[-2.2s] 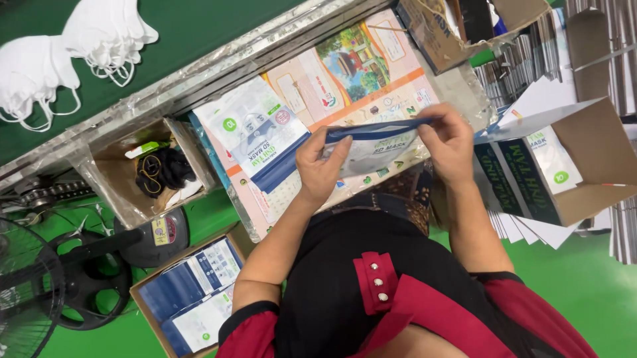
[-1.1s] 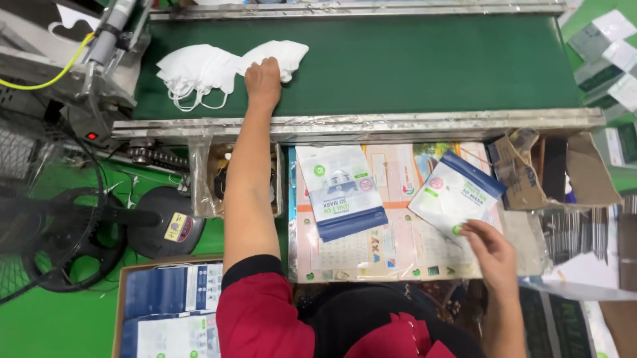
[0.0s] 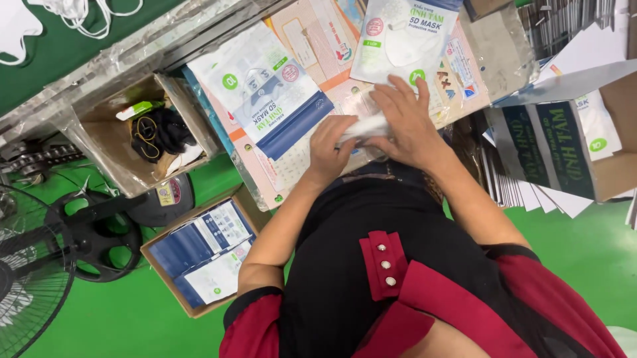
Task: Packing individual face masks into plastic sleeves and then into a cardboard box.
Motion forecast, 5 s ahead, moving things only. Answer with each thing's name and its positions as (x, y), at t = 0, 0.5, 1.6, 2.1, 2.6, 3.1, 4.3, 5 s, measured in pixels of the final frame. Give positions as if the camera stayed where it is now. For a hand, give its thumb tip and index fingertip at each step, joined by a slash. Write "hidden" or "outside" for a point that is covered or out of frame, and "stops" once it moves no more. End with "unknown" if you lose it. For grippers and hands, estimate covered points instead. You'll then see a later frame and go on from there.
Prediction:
white and blue mask pouch: (265, 92) (265, 92) (336, 68) (343, 52) (363, 40) (395, 101) (413, 26) (414, 46)
stack of white face masks: (364, 127) (377, 146) (395, 138) (372, 130) (360, 64) (389, 112) hidden hidden
stack of white face masks: (70, 8) (70, 8) (70, 8) (70, 8) (70, 8) (70, 8) outside (379, 119)
left hand: (358, 139)/(352, 116) (356, 136)/(355, 121) (361, 137)/(359, 135) (355, 109)/(342, 87) (382, 96)/(372, 75) (372, 108)/(356, 86) outside (346, 132)/(348, 113)
right hand: (369, 145)/(375, 93) (383, 140)/(374, 95) (399, 94)/(406, 76) (397, 94)/(407, 67) (392, 109)/(387, 95) (421, 113)/(407, 100) (419, 53)/(417, 25) (370, 131)/(380, 89)

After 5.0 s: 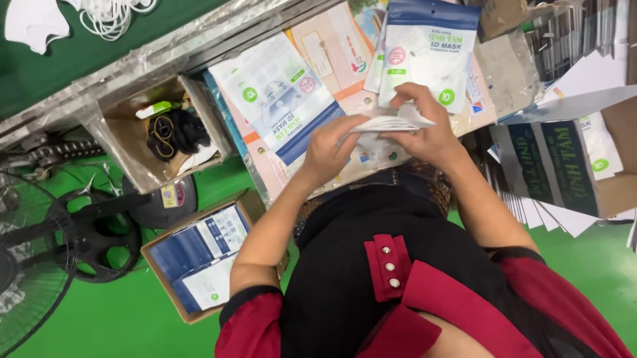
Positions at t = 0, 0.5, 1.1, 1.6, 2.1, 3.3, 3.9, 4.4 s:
white and blue mask pouch: (279, 96) (279, 96) (279, 96) (279, 96) (261, 102) (338, 61) (388, 64) (398, 131)
stack of white face masks: (390, 124) (373, 146) (367, 141) (373, 149) (389, 131) (371, 132) (385, 79) (405, 133)
left hand: (357, 136)/(361, 118) (374, 161)/(360, 128) (364, 153)/(357, 135) (361, 147)/(361, 132) (291, 148)/(290, 143) (343, 103)/(335, 88) (394, 127)/(395, 109) (350, 140)/(347, 133)
right hand: (382, 135)/(393, 96) (380, 146)/(380, 129) (378, 146)/(369, 128) (384, 146)/(368, 103) (410, 101)/(408, 85) (383, 114)/(378, 95) (395, 119)/(390, 88) (425, 141)/(454, 115)

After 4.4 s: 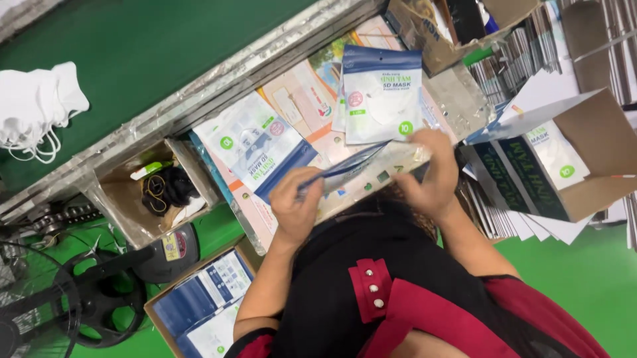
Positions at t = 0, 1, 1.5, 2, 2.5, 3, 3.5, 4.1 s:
white and blue mask pouch: (358, 167) (394, 111) (379, 104) stops
white and blue mask pouch: (257, 147) (257, 147) (257, 147) (257, 147) (257, 147) (257, 147) (246, 176) (288, 178)
stack of white face masks: (38, 102) (38, 102) (54, 26) (349, 199) (344, 213) (328, 213) (374, 228) (304, 238)
left hand: (323, 180)/(319, 174) (237, 95)/(199, 60) (125, 39)/(116, 24) (350, 192)/(333, 157) (337, 191)/(326, 172) (340, 195)/(323, 173) (297, 200)/(296, 198) (312, 191)/(303, 193)
right hand: (388, 170)/(406, 145) (421, 110)/(425, 90) (394, 133)/(390, 106) (368, 160)/(361, 135) (355, 196)/(354, 153) (351, 188)/(344, 177) (398, 191)/(382, 178) (342, 175)/(334, 167)

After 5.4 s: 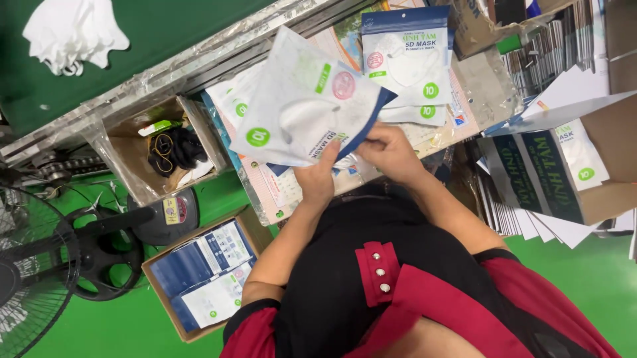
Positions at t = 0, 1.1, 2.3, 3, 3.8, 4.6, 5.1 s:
white and blue mask pouch: (311, 104) (352, 164) (405, 56) (382, 75) stops
stack of white face masks: (311, 121) (347, 177) hidden hidden hidden hidden hidden
left hand: (340, 144)/(331, 129) (317, 174)/(316, 167) (345, 213)/(360, 196) (368, 203)/(333, 184) (375, 342)/(385, 347) (299, 179)/(291, 171) (253, 80)/(249, 72)
right hand: (356, 149)/(348, 138) (370, 151)/(390, 122) (458, 65)/(500, 23) (359, 157)/(357, 133) (341, 160)/(331, 148) (357, 155)/(354, 149) (339, 208)/(335, 202)

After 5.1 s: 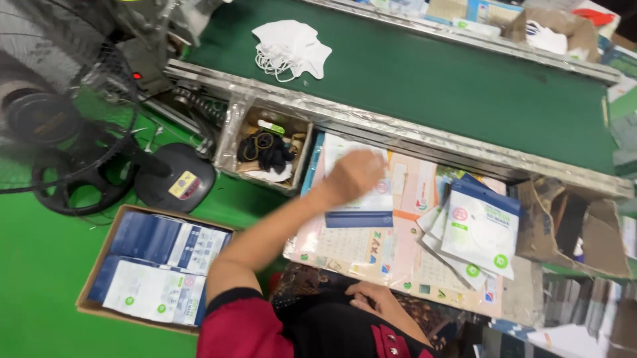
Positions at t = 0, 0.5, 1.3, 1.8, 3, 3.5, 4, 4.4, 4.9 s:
white and blue mask pouch: (356, 189) (356, 189) (356, 189) (356, 189) (346, 189) (373, 188) (415, 225) (400, 216) (411, 222)
stack of white face masks: (291, 48) (336, 54) (422, 230) (397, 253) (417, 259) (397, 238) (420, 272) (398, 267) (410, 241)
left hand: (380, 171)/(383, 166) (337, 86)/(335, 41) (401, 265)/(414, 233) (376, 256)/(380, 237) (334, 229)/(338, 221) (370, 219)/(365, 221) (401, 270)/(402, 265) (387, 242)/(387, 222) (403, 253)/(404, 234)
right hand: (353, 302)/(350, 294) (354, 298)/(350, 291) (414, 242)/(417, 228) (386, 269)/(410, 238) (419, 250)/(418, 242) (406, 225)/(403, 215) (431, 237)/(436, 227) (409, 247)/(422, 223) (404, 261)/(406, 249)

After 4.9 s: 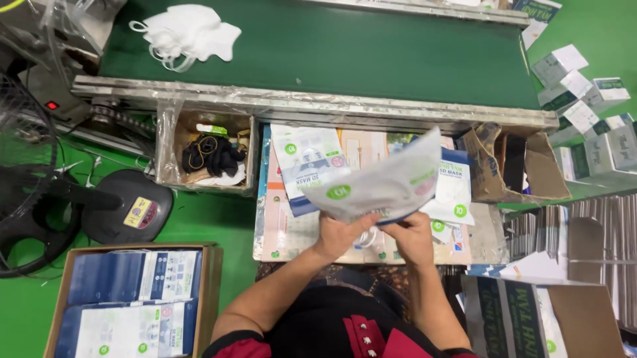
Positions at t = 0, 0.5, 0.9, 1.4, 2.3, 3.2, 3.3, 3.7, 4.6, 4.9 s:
white and blue mask pouch: hidden hidden hidden hidden (420, 190) (636, 331) (605, 340) (538, 321) hidden hidden
white and blue mask pouch: hidden hidden hidden hidden (420, 190) outside (608, 346) (539, 323) hidden hidden
white and blue mask pouch: hidden hidden hidden hidden (420, 190) outside (610, 352) (539, 325) hidden hidden
white and blue mask pouch: (450, 187) (450, 187) (450, 187) (450, 187) (434, 181) outside outside (582, 332) hidden hidden
white and blue mask pouch: (378, 187) (394, 193) (365, 226) (373, 259) (424, 189) outside (634, 356) (559, 330) (603, 335) (597, 330)
stack of white face masks: (376, 204) (398, 196) (366, 231) (366, 271) hidden hidden hidden hidden hidden hidden
dark green and white printed cardboard box: (535, 318) (535, 318) (535, 318) (535, 318) (535, 318) (535, 318) (535, 318) (535, 318) (564, 340) (559, 340)
left hand: (376, 218)/(374, 200) (393, 262)/(393, 247) (337, 230)/(337, 224) (351, 273)/(351, 253) (399, 194)/(374, 140) (462, 257)/(470, 195) (477, 264)/(491, 214) (533, 298)/(560, 267) (576, 295)/(588, 295) (556, 305)/(590, 298)
right hand: (381, 226)/(382, 215) (394, 223)/(388, 208) (392, 241)/(403, 221) (399, 260)/(400, 262) (432, 215)/(455, 180) outside outside/(626, 345) (544, 330)/(556, 327) (548, 344)/(569, 339) (533, 331)/(558, 325)

